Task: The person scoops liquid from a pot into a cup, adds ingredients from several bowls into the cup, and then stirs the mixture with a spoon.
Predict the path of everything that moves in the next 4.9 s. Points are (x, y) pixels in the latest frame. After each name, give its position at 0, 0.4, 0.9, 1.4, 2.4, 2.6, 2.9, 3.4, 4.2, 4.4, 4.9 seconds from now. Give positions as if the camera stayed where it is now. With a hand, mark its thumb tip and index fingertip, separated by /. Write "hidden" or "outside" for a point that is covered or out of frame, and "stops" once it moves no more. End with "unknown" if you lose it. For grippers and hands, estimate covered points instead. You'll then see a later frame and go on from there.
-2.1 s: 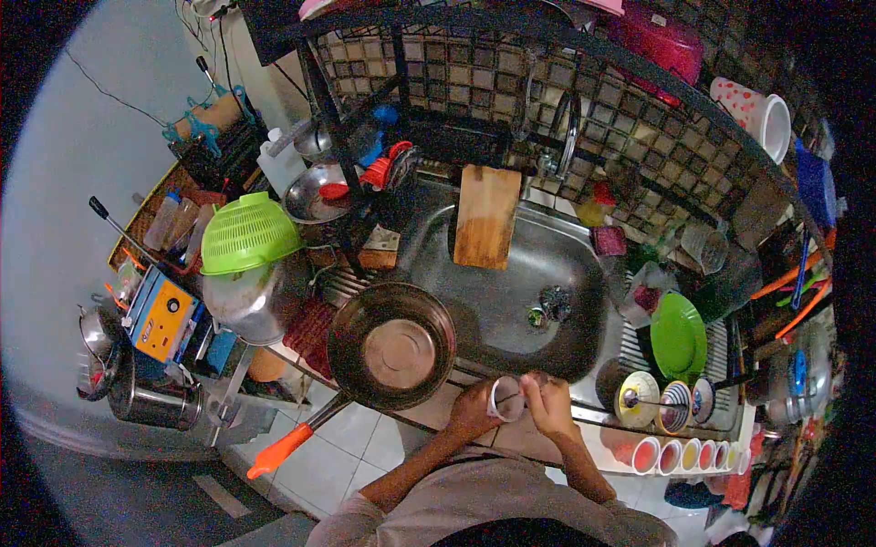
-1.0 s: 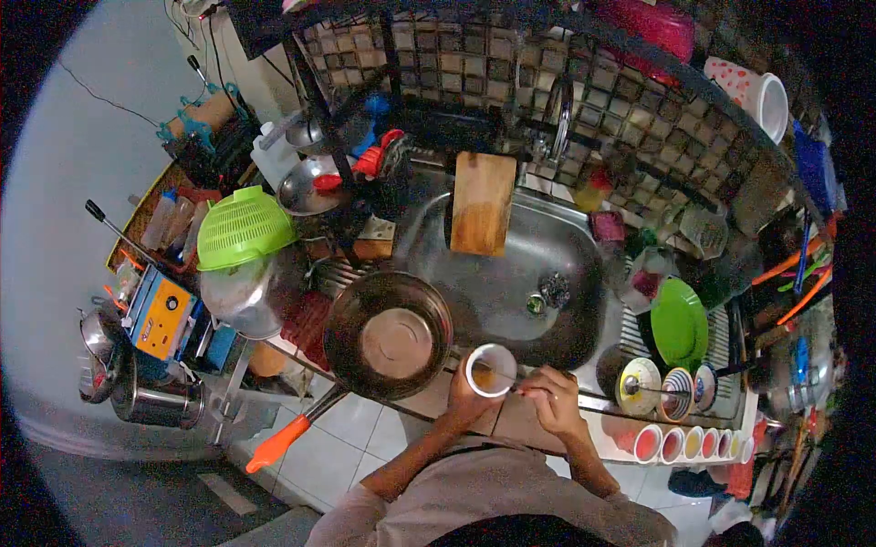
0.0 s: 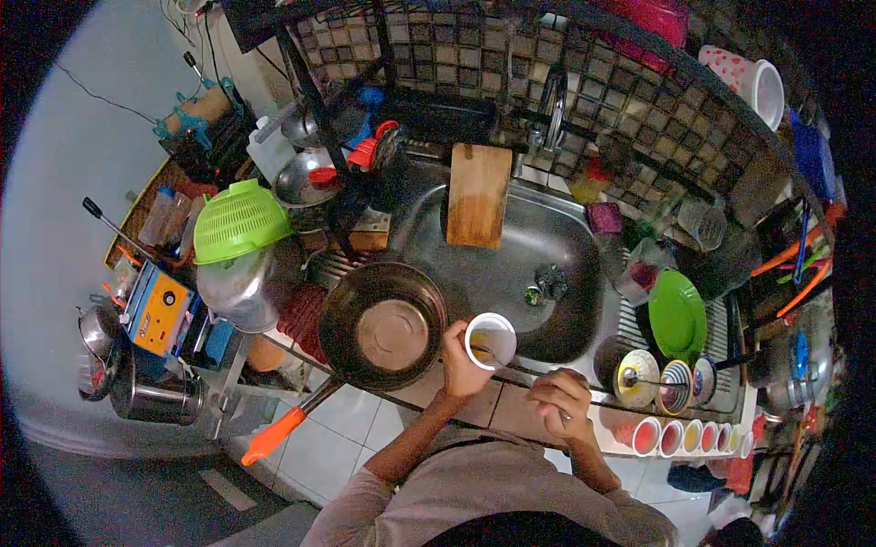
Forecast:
white plastic cup: (490, 342) (493, 339) (493, 339) (501, 345) (494, 367) stops
long metal spoon: (527, 377) (546, 365) (546, 364) (580, 355) (561, 372) (561, 372) (569, 363) (566, 374) (557, 372) stops
left hand: (503, 351)/(461, 322) (506, 354)/(465, 318) (508, 356)/(465, 319) (514, 363)/(480, 318) (506, 380)/(491, 342) (505, 385)/(490, 343) (501, 376)/(487, 342) stops
right hand: (528, 410)/(532, 397) (553, 410)/(557, 392) (575, 396)/(563, 385) (651, 376)/(620, 369) (627, 358)/(604, 367) (624, 358)/(602, 369) (634, 365)/(612, 371) (630, 372)/(606, 379) (605, 392)/(593, 378) (601, 393)/(592, 378) (605, 387)/(592, 379)

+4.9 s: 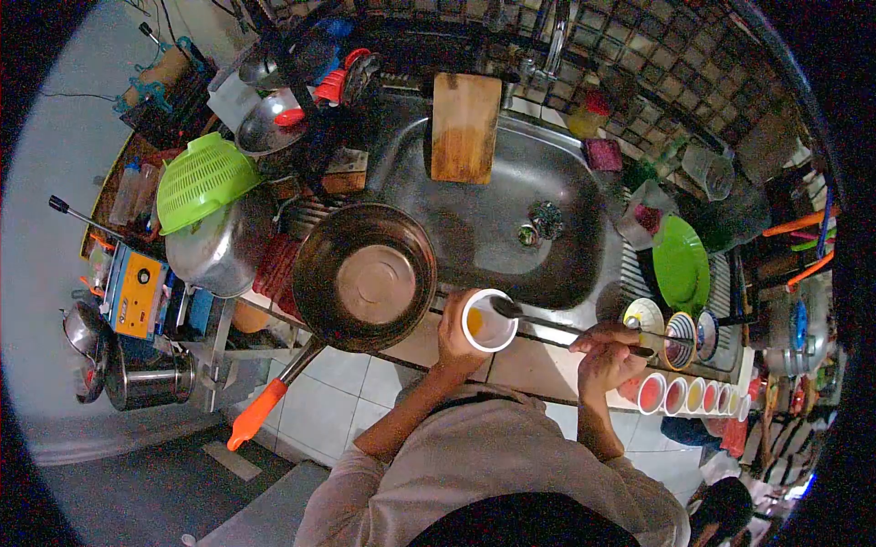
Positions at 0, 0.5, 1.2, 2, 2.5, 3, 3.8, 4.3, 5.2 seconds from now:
long metal spoon: (565, 328) (562, 329) (549, 341) (537, 339) (536, 341) (534, 339) (533, 335) (529, 331) (545, 342)
right hand: (622, 348)/(603, 336) (610, 352)/(598, 338) (591, 358)/(578, 344) (557, 361)/(557, 343) (542, 358)/(550, 351) (548, 391)/(554, 347) (558, 344)/(554, 344) (555, 329)/(545, 331) (600, 327)/(570, 346)

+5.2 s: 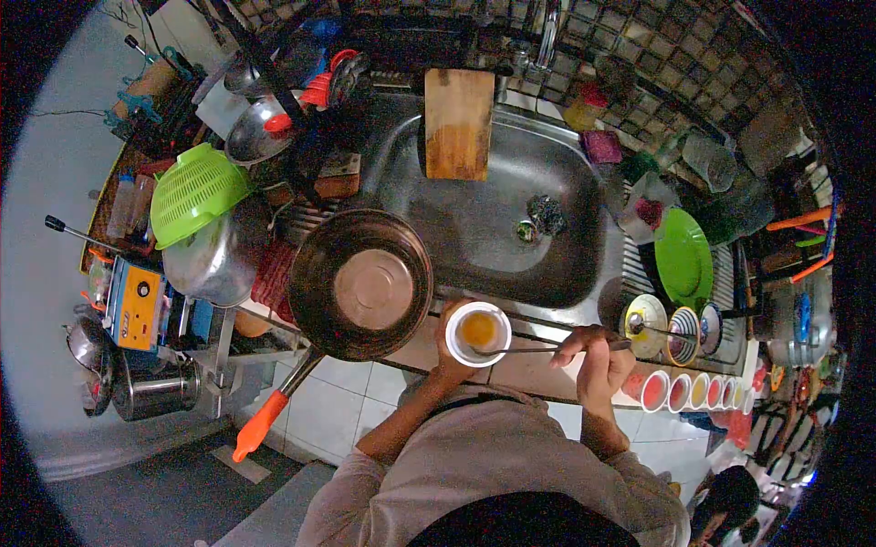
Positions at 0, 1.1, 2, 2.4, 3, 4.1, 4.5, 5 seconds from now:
long metal spoon: (543, 350) (543, 348) (545, 354) (531, 346) (527, 335) (506, 370) (508, 357) (508, 344)
left hand: (502, 348)/(472, 305) (491, 345)/(474, 313) (472, 334)/(476, 310) (502, 341)/(480, 307) (503, 344)/(482, 306) (494, 351)/(462, 320) (495, 353)/(455, 317) (506, 336)/(449, 306)
right hand: (600, 336)/(570, 353) (624, 346)/(584, 356) (619, 357)/(576, 362) (565, 335)/(549, 348) (543, 331)/(551, 325) (511, 401)/(519, 396) (509, 390)/(513, 375) (517, 384)/(517, 361)

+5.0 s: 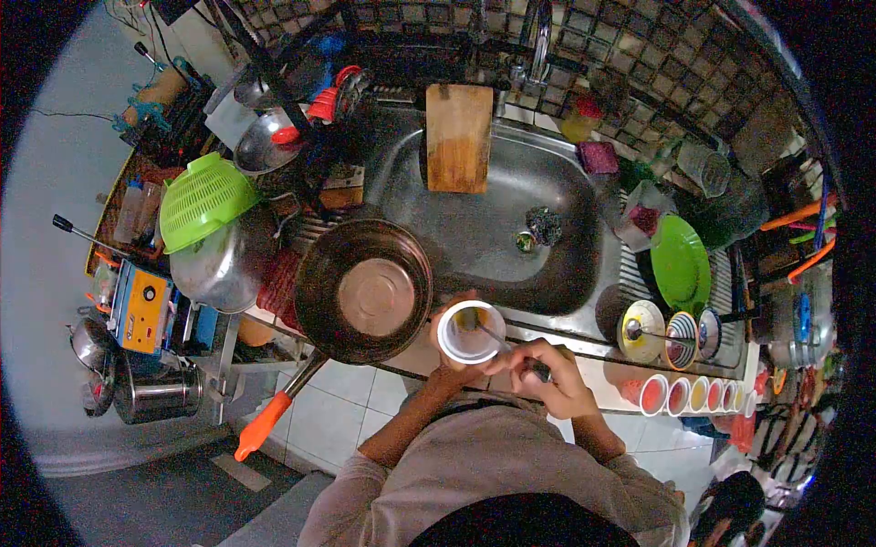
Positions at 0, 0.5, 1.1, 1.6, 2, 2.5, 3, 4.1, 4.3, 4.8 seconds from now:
white plastic cup: (471, 332) (469, 324) (495, 338) (513, 348) (500, 337) (503, 347) (520, 361) (612, 395) (616, 393) (623, 374)
long metal spoon: (504, 345) (491, 357) (528, 343) (533, 327) (541, 331) (540, 368) (555, 376) (651, 420) (661, 418) (671, 408)
left hand: (504, 340)/(448, 311) (492, 325)/(433, 307) (505, 343)/(468, 316) (525, 359)/(502, 328) (515, 346)/(477, 319) (521, 363)/(485, 322) (532, 377)/(512, 339) (611, 415)/(616, 373) (614, 410)/(619, 368) (621, 387)/(630, 346)
right hand: (513, 383)/(513, 361) (499, 384)/(497, 369) (539, 351)/(537, 341) (546, 329)/(533, 324) (561, 326)/(555, 333) (540, 377)/(538, 368) (569, 385)/(563, 376) (658, 427)/(651, 423) (669, 424)/(663, 419) (681, 422)/(667, 417)

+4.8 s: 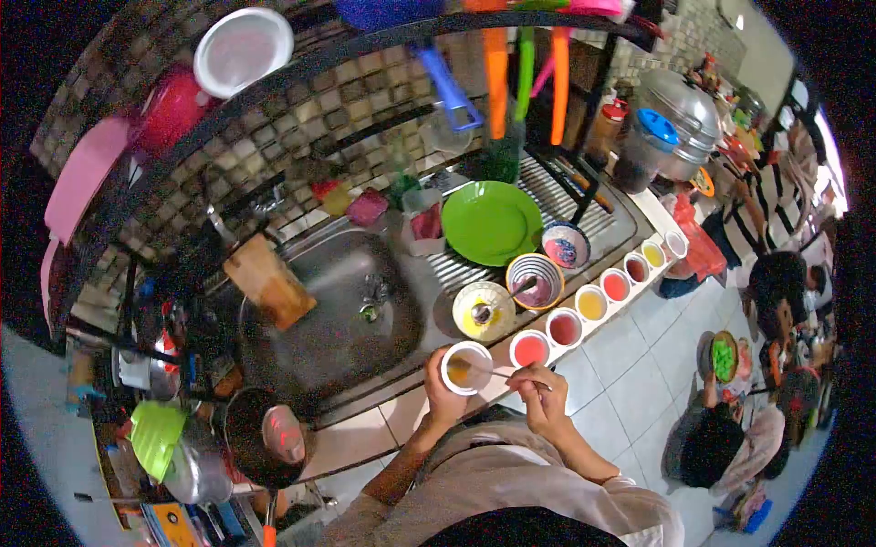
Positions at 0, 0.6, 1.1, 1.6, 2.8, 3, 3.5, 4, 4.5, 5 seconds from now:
white plastic cup: (465, 368) (363, 384) (340, 388) (335, 387) (343, 398) (347, 396) (331, 395) (331, 396) (345, 396) (351, 398)
long metal spoon: (502, 375) (374, 384) (362, 356) (360, 357) (353, 384) (347, 372) (359, 363) (352, 380) (343, 398) (343, 400)
left hand: (481, 375)/(445, 349) (389, 389)/(352, 372) (359, 397)/(334, 371) (363, 388)/(323, 373) (368, 397)/(332, 380) (367, 401)/(339, 377) (358, 397)/(320, 380) (362, 393)/(318, 383) (374, 396)/(334, 383) (374, 397)/(337, 383)
right hand: (522, 378)/(510, 381) (388, 396)/(381, 390) (370, 334)/(372, 351) (383, 317)/(381, 333) (355, 376)/(365, 379) (347, 359)/(356, 366) (372, 333)/(373, 347) (366, 362)/(367, 367) (347, 401)/(349, 398) (343, 403)/(346, 402)

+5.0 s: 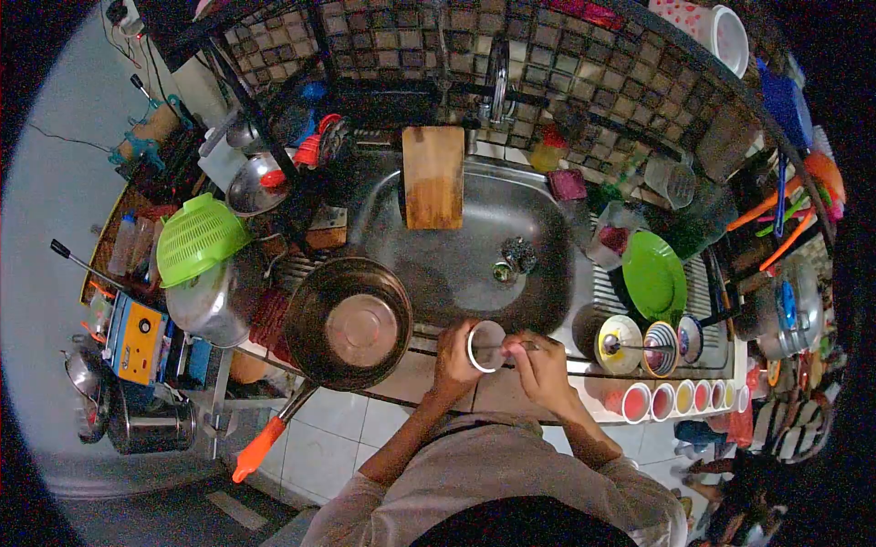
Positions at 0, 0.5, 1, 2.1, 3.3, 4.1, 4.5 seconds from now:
white plastic cup: (486, 346) (489, 344) (490, 347) (473, 367) (473, 367) (460, 357) (462, 360)
long metal spoon: (505, 347) (508, 341) (505, 344) (497, 352) (495, 357) stops
left hand: (494, 356)/(471, 320) (495, 357)/(478, 320) (495, 361)/(476, 323) (471, 523)/(521, 506) (478, 442)/(465, 413) (469, 368)/(450, 333) (470, 375)/(455, 336)

